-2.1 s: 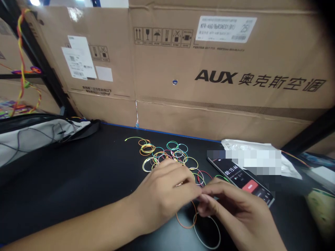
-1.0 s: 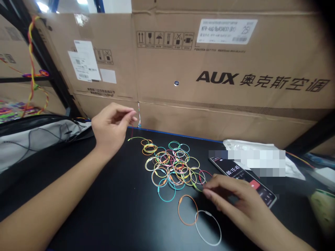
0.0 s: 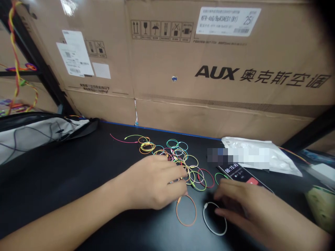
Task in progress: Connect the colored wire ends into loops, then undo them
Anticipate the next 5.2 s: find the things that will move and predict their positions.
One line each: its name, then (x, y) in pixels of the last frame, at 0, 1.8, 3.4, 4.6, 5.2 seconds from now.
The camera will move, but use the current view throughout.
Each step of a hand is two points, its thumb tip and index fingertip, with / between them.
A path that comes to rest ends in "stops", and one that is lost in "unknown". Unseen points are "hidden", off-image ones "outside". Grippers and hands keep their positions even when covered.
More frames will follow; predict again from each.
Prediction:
white wire loop: (215, 219) hidden (204, 225) (202, 217) (200, 214)
left hand: (187, 188)/(179, 187) (207, 209)/(212, 218) (213, 237)/(198, 209) (206, 224)/(205, 199) (205, 222)/(200, 194)
right hand: (220, 206)/(218, 210) (211, 216)/(209, 223) (209, 215)/(201, 227) (202, 209)/(200, 220) (198, 207)/(197, 218)

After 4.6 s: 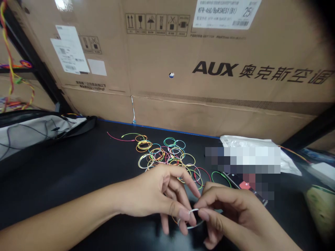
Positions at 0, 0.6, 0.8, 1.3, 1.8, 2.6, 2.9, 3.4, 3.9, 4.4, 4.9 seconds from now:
white wire loop: (193, 219) (190, 216) (191, 219) (189, 226) (189, 222) (138, 133) (135, 134) (122, 132) stops
orange wire loop: (179, 213) (179, 213) (179, 213) (179, 213) (179, 213) (179, 213) (179, 213) (181, 211) (181, 208) (180, 205) (190, 201)
left hand: (197, 226)/(198, 200) (196, 224)/(194, 194) (199, 237)/(193, 217) outside/(188, 219) (199, 238)/(178, 208) (132, 126)/(124, 126) (132, 132)/(128, 130) (182, 216)/(180, 214) (185, 210)/(187, 217) (187, 192)/(188, 200) (196, 208)/(186, 193)
right hand: (193, 210)/(193, 221) (190, 208)/(190, 219) (189, 211)/(191, 224) (188, 218)/(190, 230) (189, 211)/(191, 223) (195, 190)/(194, 197) (191, 214)/(185, 210) (192, 208)/(191, 220) (188, 214)/(185, 221) (189, 202)/(190, 201) (196, 202)/(190, 209)

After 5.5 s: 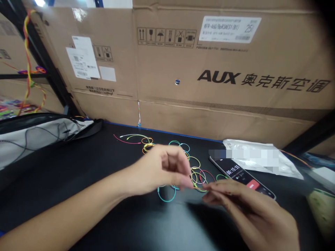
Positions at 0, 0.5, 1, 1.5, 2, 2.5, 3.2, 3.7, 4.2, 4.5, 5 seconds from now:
orange wire loop: (199, 185) (158, 155) (135, 138) stops
red wire loop: (207, 179) (207, 179) (207, 178) (205, 193) (201, 227) (208, 232) (199, 208) (201, 199) (208, 208) (206, 202) (203, 218)
left hand: (196, 188)/(186, 173) (148, 139)/(154, 135) (199, 226)/(197, 227) (200, 231)/(201, 208) (192, 196)/(192, 195) (205, 238)/(197, 228) (200, 195)/(207, 201) (199, 197)/(196, 191) (203, 209)/(202, 215) (216, 212)/(206, 185) (206, 240)/(200, 213)
right hand: (217, 193)/(209, 191) (218, 183)/(217, 182) (217, 188)/(210, 190) (217, 206)/(211, 210) (216, 240)/outside (211, 246)/(200, 234) (201, 200)/(205, 203) (200, 201)/(206, 212) (205, 206)/(210, 222) (212, 207)/(213, 221) (203, 220)/(205, 235)

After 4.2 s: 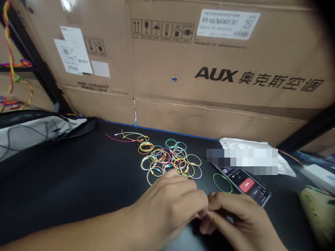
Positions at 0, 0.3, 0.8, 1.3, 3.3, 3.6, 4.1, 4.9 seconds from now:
red wire loop: (205, 212) (202, 206) (198, 224) (197, 229) (194, 215) (196, 213) (179, 177) (158, 134)
left hand: (199, 210)/(198, 217) (212, 214)/(202, 185) (202, 243)/(196, 215) outside/(202, 218) (194, 230)/(191, 215) (196, 207)/(201, 209) (177, 200)/(181, 206) (150, 123)/(143, 120)
right hand: (202, 207)/(206, 224) (208, 209)/(210, 224) (198, 222)/(201, 237) (204, 224)/(207, 245) (198, 222)/(205, 237) (195, 208)/(205, 221) unknown

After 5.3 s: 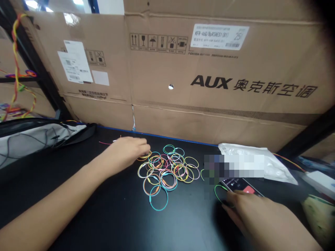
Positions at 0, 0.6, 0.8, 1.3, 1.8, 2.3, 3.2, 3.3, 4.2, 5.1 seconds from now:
red wire loop: (140, 147) (122, 153) stops
green wire loop: (225, 195) (204, 213) (195, 222) (205, 232) (194, 192) (190, 204) (190, 206) (189, 212) (187, 218) (125, 171)
left hand: (143, 150)/(143, 158) (180, 226)/(179, 223) (184, 233)/(180, 233) (192, 235)/(186, 238) (193, 208)/(186, 215) (200, 212)/(204, 211) (189, 206)/(190, 209) (190, 206)/(190, 215) (188, 206)/(191, 217) (140, 138)/(137, 136)
right hand: (233, 206)/(232, 216) (204, 226)/(198, 240) (204, 215)/(193, 213) (204, 207)/(196, 216) (191, 204)/(191, 200) (194, 211)/(195, 214) (193, 206)/(192, 214) (190, 207)/(191, 213) (192, 210)/(190, 223) (212, 191)/(207, 183)

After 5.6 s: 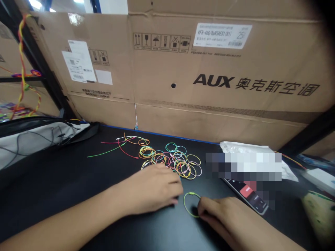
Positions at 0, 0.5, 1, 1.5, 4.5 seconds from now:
lime-green wire loop: (193, 205) (191, 209) (195, 210) (196, 212) (195, 208)
left hand: (180, 201)/(181, 196) (185, 214)/(187, 210) (185, 221)/(190, 212) (187, 206)/(184, 207) (194, 207)/(180, 216)
right hand: (202, 209)/(203, 219) (198, 208)/(196, 206) (204, 204)/(204, 209) (204, 202)/(203, 209) (205, 212)/(199, 216)

